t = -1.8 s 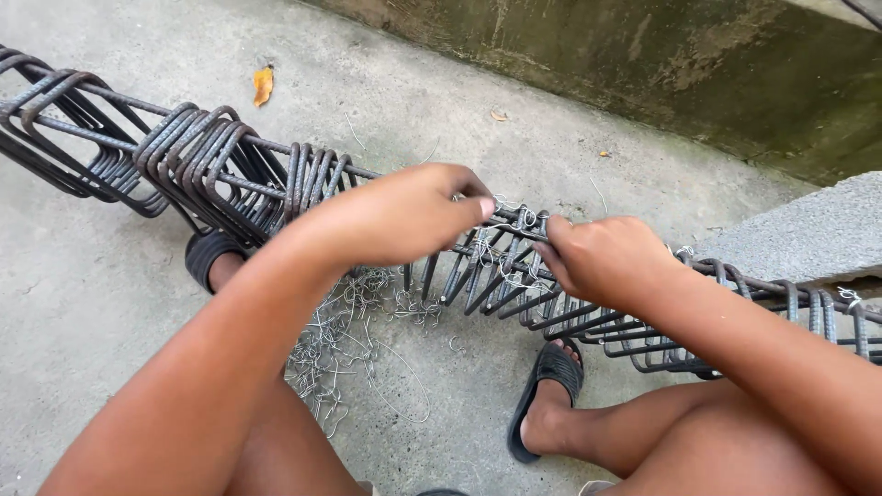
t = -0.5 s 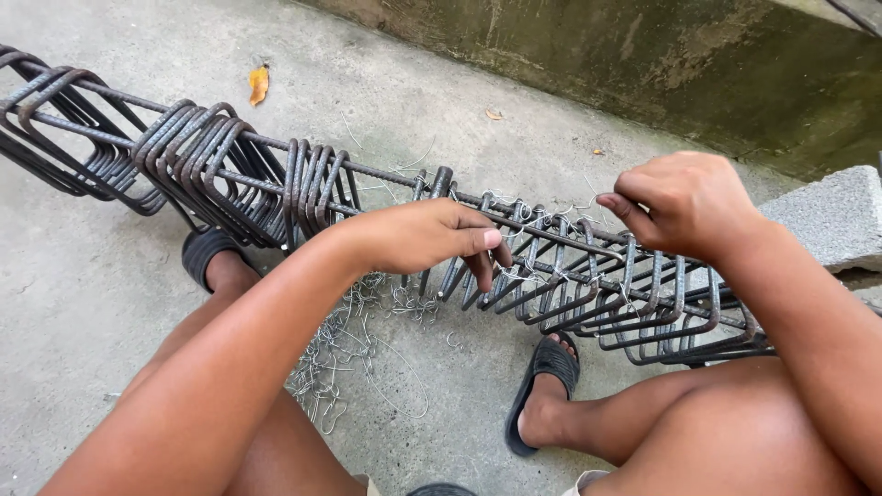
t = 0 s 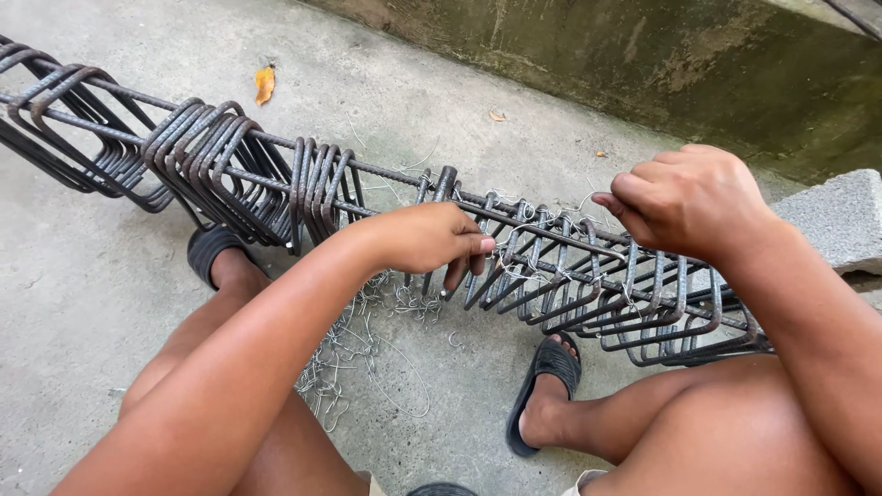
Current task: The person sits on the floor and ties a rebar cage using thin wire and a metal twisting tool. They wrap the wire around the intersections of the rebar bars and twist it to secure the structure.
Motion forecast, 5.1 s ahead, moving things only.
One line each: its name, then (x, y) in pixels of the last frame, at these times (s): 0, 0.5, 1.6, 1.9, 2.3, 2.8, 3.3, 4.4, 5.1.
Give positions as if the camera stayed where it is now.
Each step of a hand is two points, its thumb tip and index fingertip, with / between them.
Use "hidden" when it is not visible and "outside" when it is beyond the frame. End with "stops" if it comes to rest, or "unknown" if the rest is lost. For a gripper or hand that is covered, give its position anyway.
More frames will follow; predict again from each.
short piece of thin tie wire: (549, 223) (531, 225) (547, 213) (530, 230) (527, 217) (526, 212) (537, 208) (534, 216) (543, 219)
left hand: (491, 240)/(469, 278) (482, 234)/(464, 239) (529, 227)/(528, 262) (510, 245)/(506, 275) (498, 224)/(477, 260) (494, 214)/(487, 230) (510, 210)/(484, 241) (502, 228)/(483, 248) (512, 225)/(501, 247)
right hand: (602, 185)/(646, 204) (584, 201)/(625, 212) (566, 204)/(579, 189) (548, 237)/(570, 225) (568, 212)/(588, 205) (545, 209)/(571, 202) (565, 194)/(612, 211) (571, 213)/(589, 234) (572, 216)/(590, 229)

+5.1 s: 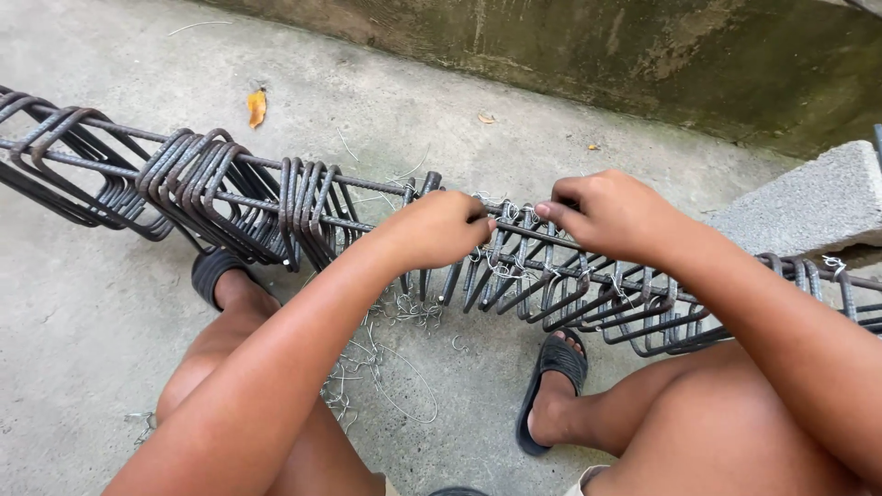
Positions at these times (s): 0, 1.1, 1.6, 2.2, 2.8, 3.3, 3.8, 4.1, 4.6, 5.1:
short piece of thin tie wire: (517, 215) (500, 219) (531, 194) (513, 212) (495, 151) (469, 135) (443, 116) (428, 121) (444, 127) (451, 290)
left hand: (485, 224)/(478, 247) (472, 243)/(464, 254) (491, 200)/(498, 209) (492, 228)/(506, 232) (461, 155)/(484, 168) (433, 95)/(463, 98) (412, 99)/(433, 120) (399, 104)/(441, 113) (420, 117)/(424, 115) (440, 310)/(426, 319)
right hand: (546, 210)/(566, 220) (530, 235)/(538, 231) (567, 194)/(582, 198) (530, 207)/(543, 200) (505, 156)/(491, 150) (503, 119)/(439, 87) (464, 140)/(437, 98) (439, 159)/(451, 93) (446, 163)/(446, 114) (533, 260)/(502, 217)

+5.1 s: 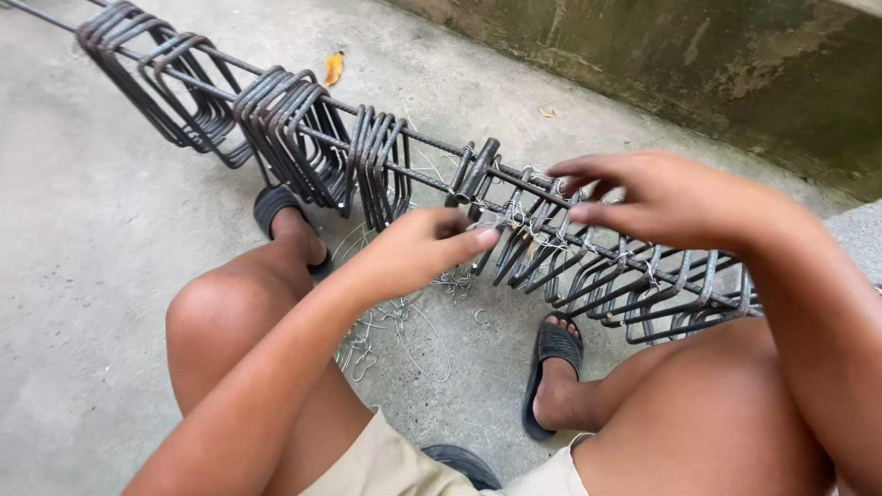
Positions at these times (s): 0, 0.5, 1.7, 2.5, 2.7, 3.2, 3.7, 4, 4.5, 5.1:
T-shaped metal twisting tool: (475, 176) (475, 176) (475, 176) (475, 176) (475, 176) (552, 143) (432, 217) (400, 262) (393, 294) (446, 315)
short piece of thin tie wire: (498, 225) (333, 433) (366, 215) (408, 209) (415, 208) (431, 206) (405, 247) (387, 294) (394, 332) (387, 327)
left hand: (486, 235)/(468, 251) (332, 467)/(330, 464) (367, 247)/(357, 237) (413, 219)/(380, 205) (405, 217)/(390, 178) (412, 239)/(405, 220) (379, 250)/(370, 260) (359, 288)/(353, 306) (370, 343)/(366, 353) (379, 339)/(375, 346)
right hand: (578, 211)/(556, 173) (723, 194)/(713, 167) (648, 213)/(649, 198) (558, 247)/(575, 241) (569, 218)/(582, 220) (511, 192)/(505, 217) (426, 270)/(429, 275) (412, 300)/(414, 303) (413, 331)/(417, 332) (461, 340)/(464, 353)

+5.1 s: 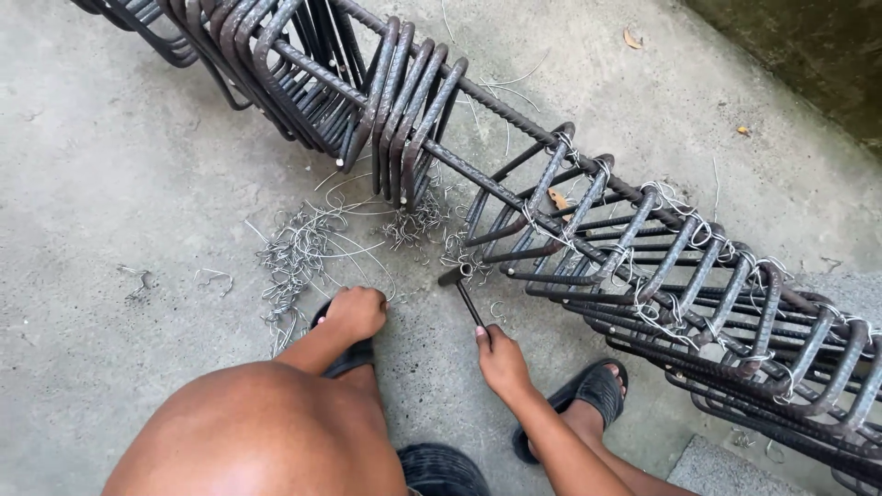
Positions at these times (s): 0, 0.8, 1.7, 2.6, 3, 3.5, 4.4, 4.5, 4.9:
T-shaped metal twisting tool: (466, 295) (440, 286) (472, 287) (454, 288) (436, 294) (446, 303) (461, 279) (465, 287) (463, 279)
short piece of thin tie wire: (393, 292) (400, 290) (397, 284) (399, 283) (397, 282) (399, 283) (405, 278) (407, 286) (401, 287)
left hand: (383, 306)/(377, 311) (388, 288)/(392, 297) (383, 285)/(381, 287) (380, 293)/(381, 293) (379, 290)/(377, 287) (379, 291)/(377, 289) (387, 295)/(383, 297) (396, 293)/(388, 301) (392, 285)/(393, 297)
right hand: (482, 332)/(481, 343) (458, 317)/(464, 326) (483, 325)/(482, 339) (467, 321)/(469, 334) (454, 320)/(462, 334) (461, 336)/(467, 344) (475, 318)/(477, 334) (479, 323)/(480, 339) (472, 315)/(469, 334)

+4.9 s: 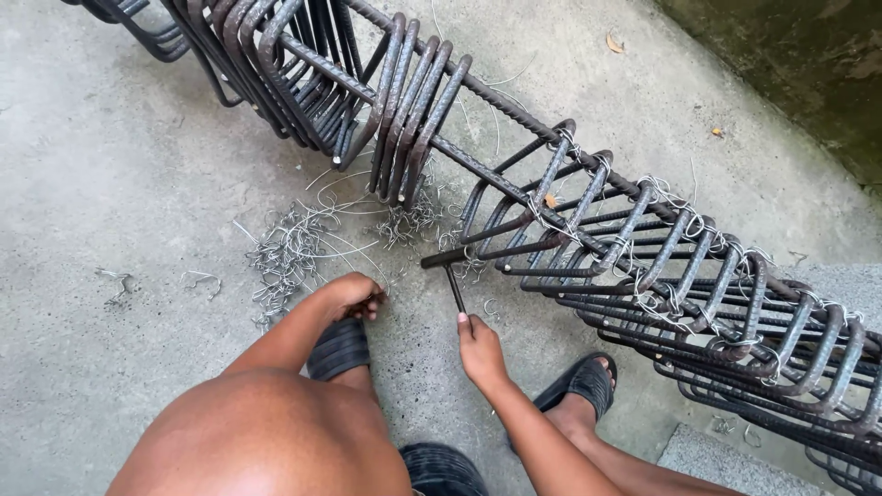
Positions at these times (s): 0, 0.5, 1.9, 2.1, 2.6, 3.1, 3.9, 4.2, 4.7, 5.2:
T-shaped metal twisting tool: (452, 280) (435, 273) (433, 277) (410, 290) (430, 282) (456, 295) (455, 284) (446, 288) stops
short piece of thin tie wire: (390, 288) (383, 293) (399, 310) (407, 320) (405, 301) (397, 294) (397, 292) (397, 285) (394, 287) (393, 292)
left hand: (381, 287)/(381, 299) (370, 287)/(373, 296) (384, 307)/(381, 316) (389, 316)/(382, 330) (386, 301)/(381, 305) (370, 300)/(371, 301) (372, 300)/(372, 299) (371, 298)/(372, 296) (368, 301)/(369, 296) (365, 304)/(367, 299)
right hand: (463, 315)/(459, 334) (450, 303)/(446, 322) (433, 323)/(439, 313) (429, 327)/(429, 311) (446, 314)/(447, 307) (466, 333)/(462, 342) (460, 322)/(458, 335) (459, 324)/(458, 337) (454, 325)/(456, 337) (461, 327)/(463, 336)

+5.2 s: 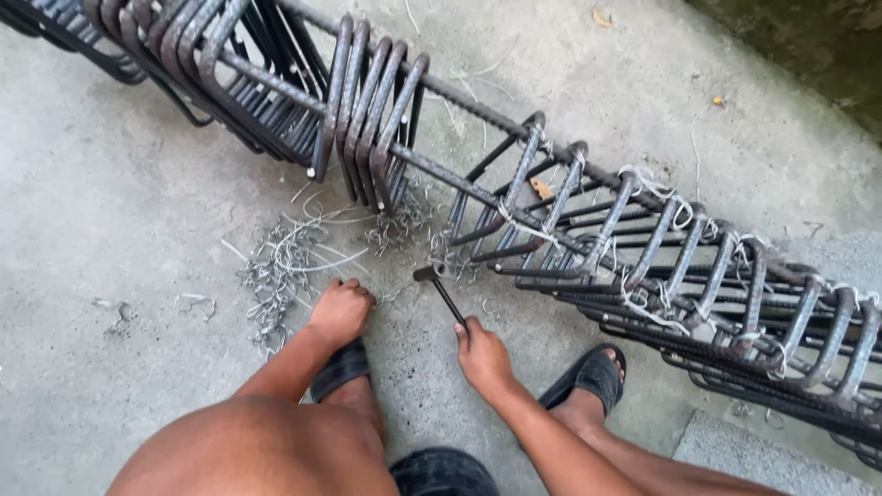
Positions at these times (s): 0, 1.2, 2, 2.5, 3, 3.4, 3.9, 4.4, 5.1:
T-shaped metal twisting tool: (441, 291) (437, 299) (414, 310) (433, 334) stops
short piece of thin tie wire: (390, 296) (385, 300) (356, 293) (424, 251) (707, 231) (693, 215) (713, 197) (715, 162) (738, 188)
left hand: (362, 311)/(365, 306) (360, 311)/(361, 307) (333, 302)/(336, 305) (374, 275)/(371, 260) (687, 241)/(628, 235) (674, 229)/(625, 235) (694, 220)/(625, 230) (665, 194)/(633, 173) (693, 208)/(684, 178)
right hand: (459, 327)/(464, 336) (457, 333)/(465, 337) (450, 339)/(450, 331) (491, 274)/(480, 224) (746, 253)/(717, 245) (736, 232)/(717, 247) (770, 210)/(769, 227) (773, 171)/(779, 200) (799, 187)/(776, 179)

